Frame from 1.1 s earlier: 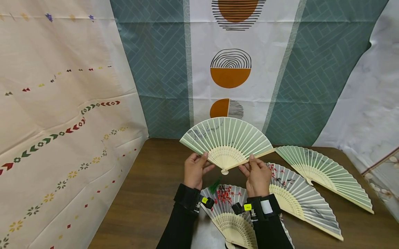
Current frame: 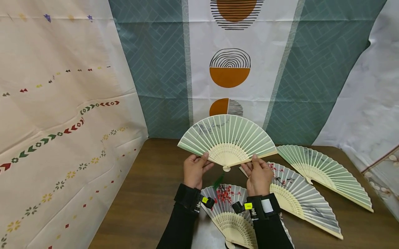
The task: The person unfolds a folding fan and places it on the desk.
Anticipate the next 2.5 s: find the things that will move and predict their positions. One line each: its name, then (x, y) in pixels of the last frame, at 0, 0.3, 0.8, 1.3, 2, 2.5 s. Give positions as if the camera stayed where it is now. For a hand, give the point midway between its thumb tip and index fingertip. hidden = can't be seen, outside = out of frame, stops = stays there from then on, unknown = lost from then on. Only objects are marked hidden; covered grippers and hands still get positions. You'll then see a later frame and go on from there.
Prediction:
right hand: (251, 157) (253, 157) (255, 156) (258, 156) (261, 156) (250, 157)

